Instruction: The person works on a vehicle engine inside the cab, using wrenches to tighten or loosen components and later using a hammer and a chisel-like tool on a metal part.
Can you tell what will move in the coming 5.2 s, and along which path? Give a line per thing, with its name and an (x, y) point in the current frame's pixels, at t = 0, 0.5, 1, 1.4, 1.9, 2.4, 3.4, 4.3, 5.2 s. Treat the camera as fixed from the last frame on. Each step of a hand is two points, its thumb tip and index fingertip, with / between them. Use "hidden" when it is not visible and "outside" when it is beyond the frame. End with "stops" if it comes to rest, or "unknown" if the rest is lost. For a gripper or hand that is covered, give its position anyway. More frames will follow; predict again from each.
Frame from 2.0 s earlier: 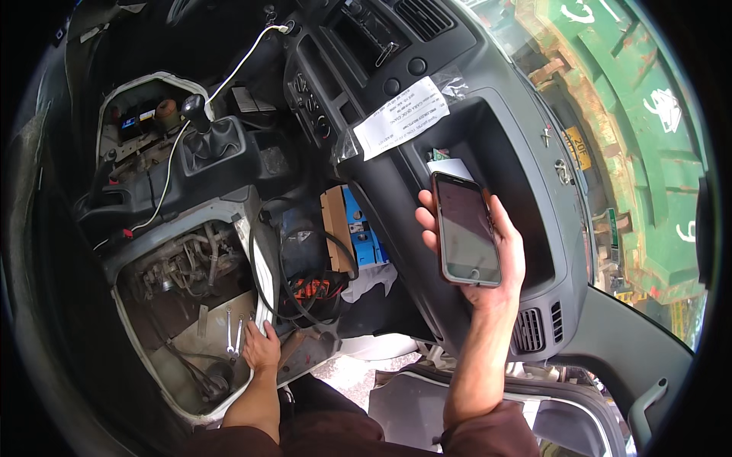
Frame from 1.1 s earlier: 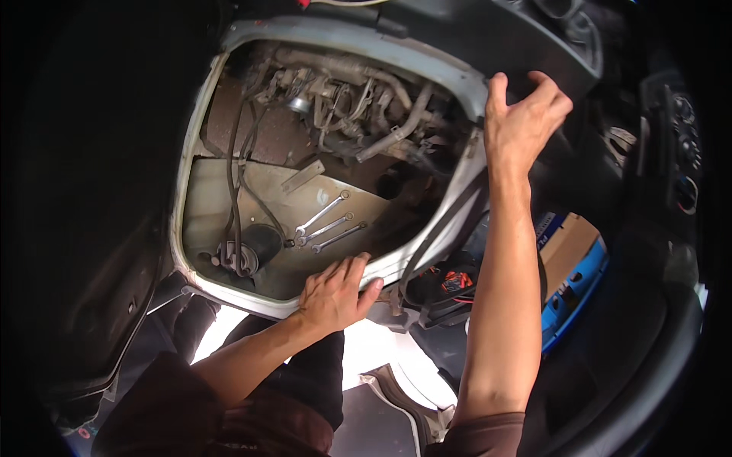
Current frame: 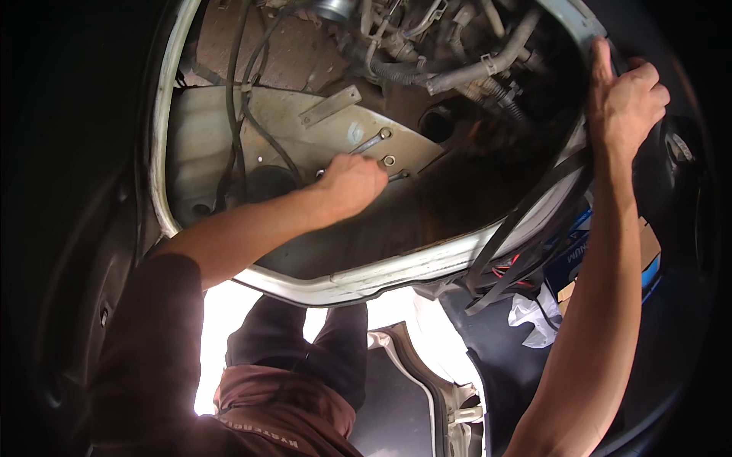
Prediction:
silver combination wrench: (391, 178) (391, 173) (457, 13) hidden hidden hidden hidden hidden hidden
left hand: (365, 188)/(364, 186) (376, 191)/(375, 180) (458, 36)/(457, 36) (480, 42)/(479, 37) (482, 49)/(480, 36) (500, 50)/(489, 53) (497, 63)/(486, 45) (498, 48)/(490, 59) (473, 27)/(462, 39)
right hand: (591, 39)/(637, 60) (598, 48)/(633, 67) (601, 56)/(635, 72) (603, 56)/(635, 70) (602, 55)/(635, 69) (602, 59)/(634, 72) (602, 59)/(632, 71) (600, 64)/(629, 74) (584, 40)/(618, 54)

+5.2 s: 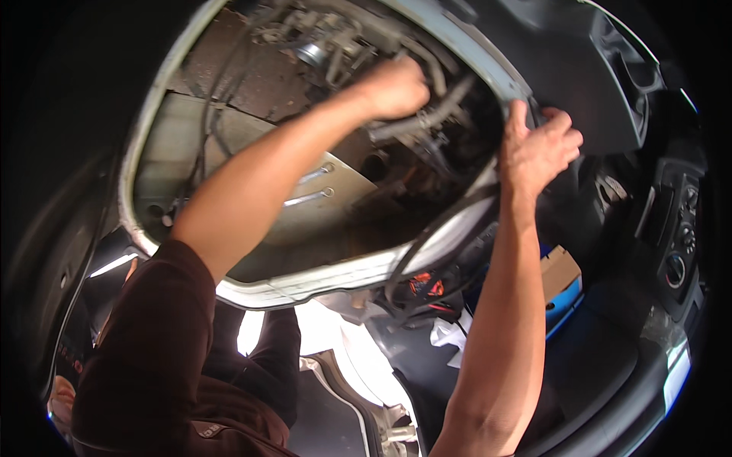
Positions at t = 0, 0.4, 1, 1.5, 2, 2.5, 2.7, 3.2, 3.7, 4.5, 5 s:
left hand: (428, 92)/(416, 99) (415, 116)/(410, 103) (399, 112)/(414, 90) (422, 120)/(410, 118) (398, 116)/(412, 88) (417, 124)/(421, 103) (431, 116)/(425, 94) (428, 101)/(424, 102) (402, 123)/(420, 96) (421, 118)/(426, 100) (427, 120)/(424, 112)

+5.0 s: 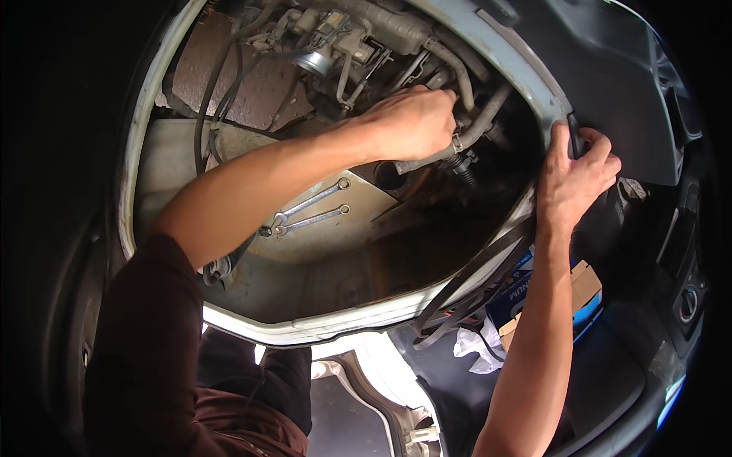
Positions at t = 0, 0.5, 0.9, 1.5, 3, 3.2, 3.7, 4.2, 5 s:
silver combination wrench: hidden (439, 113) (447, 103) hidden (448, 84) (419, 75) (430, 103) hidden hidden
gray rubber hose with clamp: (459, 143) (459, 143) (459, 143) (459, 143) (520, 111) (437, 161) (435, 164) (506, 142) (506, 142)
left hand: (444, 128)/(439, 116) (419, 128)/(393, 146) (432, 103)/(411, 110) (475, 84)/(456, 95) (460, 95)/(436, 99) (429, 88)/(409, 88) (413, 121)/(412, 107) (474, 109)/(453, 91) (460, 109)/(452, 99)
right hand: (557, 125)/(585, 132) (556, 125)/(585, 130) (561, 125)/(587, 131) (520, 112)/(522, 96) (467, 135)/(485, 106) (453, 124)/(468, 104) (446, 121)/(469, 101) (433, 148)/(442, 148) (507, 165)/(538, 138)

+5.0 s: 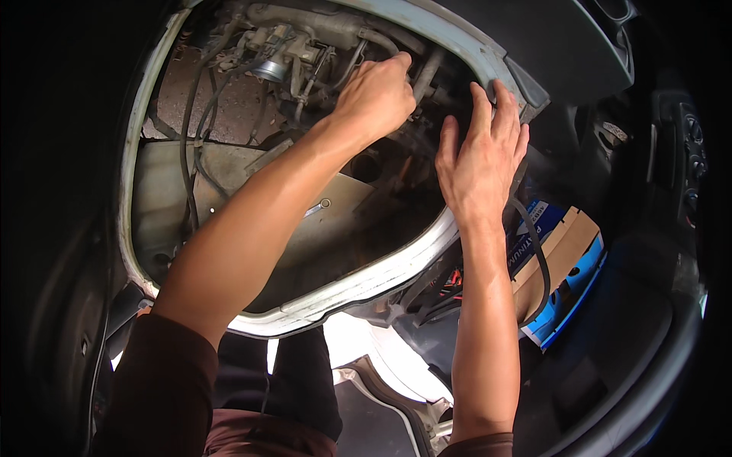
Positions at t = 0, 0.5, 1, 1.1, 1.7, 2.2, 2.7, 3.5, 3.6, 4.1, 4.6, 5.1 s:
silver combination wrench: hidden hidden hidden hidden hidden hidden hidden (357, 115) (361, 108) (377, 85) (394, 75) (395, 78)
gray rubber hose with clamp: (419, 94) (419, 94) (419, 94) (419, 94) (419, 94) (419, 94) (419, 94) (419, 94) (383, 115) (396, 115) (400, 112) (401, 110)
left hand: (404, 83)/(397, 78) (411, 86)/(400, 81) (408, 85)/(397, 90) (402, 80)/(393, 89) (399, 99)/(392, 94) (413, 99)/(401, 98) (416, 72)/(398, 81) (337, 145)/(343, 136) (345, 135)/(347, 129) (372, 98)/(374, 83) (384, 94)/(390, 71) (377, 100)/(390, 72)
right hand: (457, 120)/(480, 88) (462, 122)/(481, 95) (460, 123)/(468, 112) (460, 125)/(467, 115) (456, 122)/(468, 112) (451, 123)/(466, 114) (453, 123)/(468, 116) (411, 105)/(425, 77) (407, 87)/(448, 65) (413, 81)/(451, 81) stops

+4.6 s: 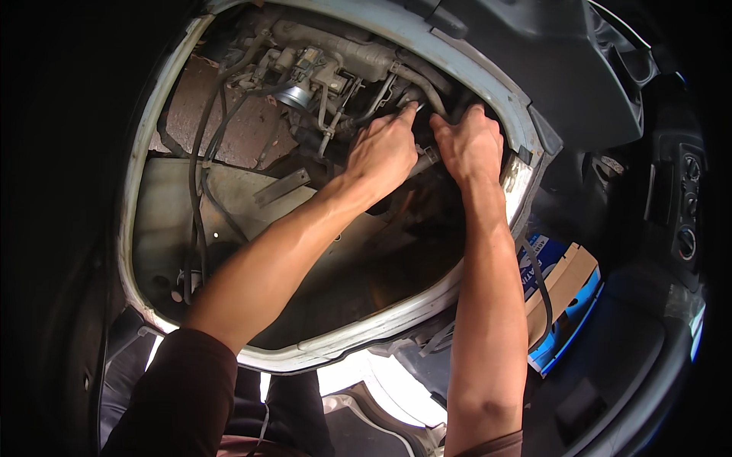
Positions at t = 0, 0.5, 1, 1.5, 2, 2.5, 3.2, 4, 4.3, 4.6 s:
gray rubber hose with clamp: (431, 157) (432, 156) (431, 156) (434, 158) (440, 157) (412, 186) (436, 160) stops
left hand: (407, 131)/(412, 107) (399, 137)/(412, 107) (406, 150)/(414, 123) (426, 142)/(424, 118) (444, 121)/(437, 136) (430, 131)/(425, 115) (402, 144)/(406, 114) (408, 133)/(406, 112) (399, 140)/(405, 116) (403, 141)/(413, 114)
right hand: (435, 119)/(467, 125) (436, 121)/(465, 122) (435, 121)/(460, 125) (440, 122)/(462, 124) (455, 119)/(468, 126) (447, 125)/(463, 126) (444, 127)/(460, 126) (439, 125)/(461, 127) (444, 127)/(459, 125) (446, 128)/(459, 125)

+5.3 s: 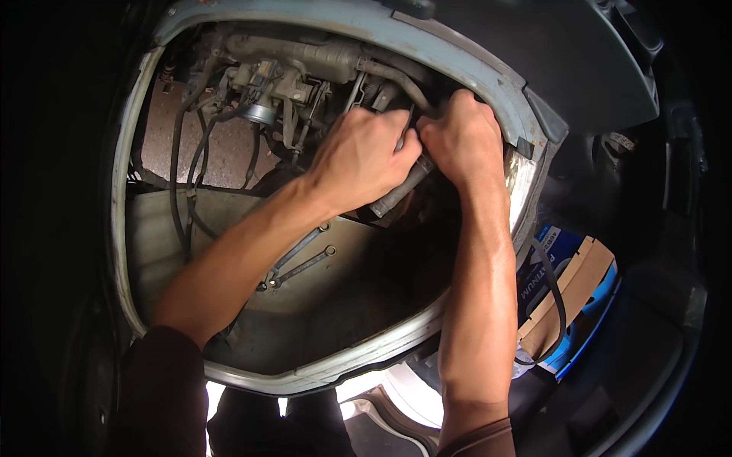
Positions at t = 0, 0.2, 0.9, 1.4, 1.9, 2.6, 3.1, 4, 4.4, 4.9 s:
left hand: (412, 133)/(403, 120) (411, 131)/(403, 108) (385, 146)/(387, 122) (394, 144)/(396, 118) (384, 145)/(387, 121) (384, 156)/(386, 122) (395, 145)/(387, 137) (385, 147)/(389, 116) (401, 140)/(390, 135) (389, 151)/(388, 125)

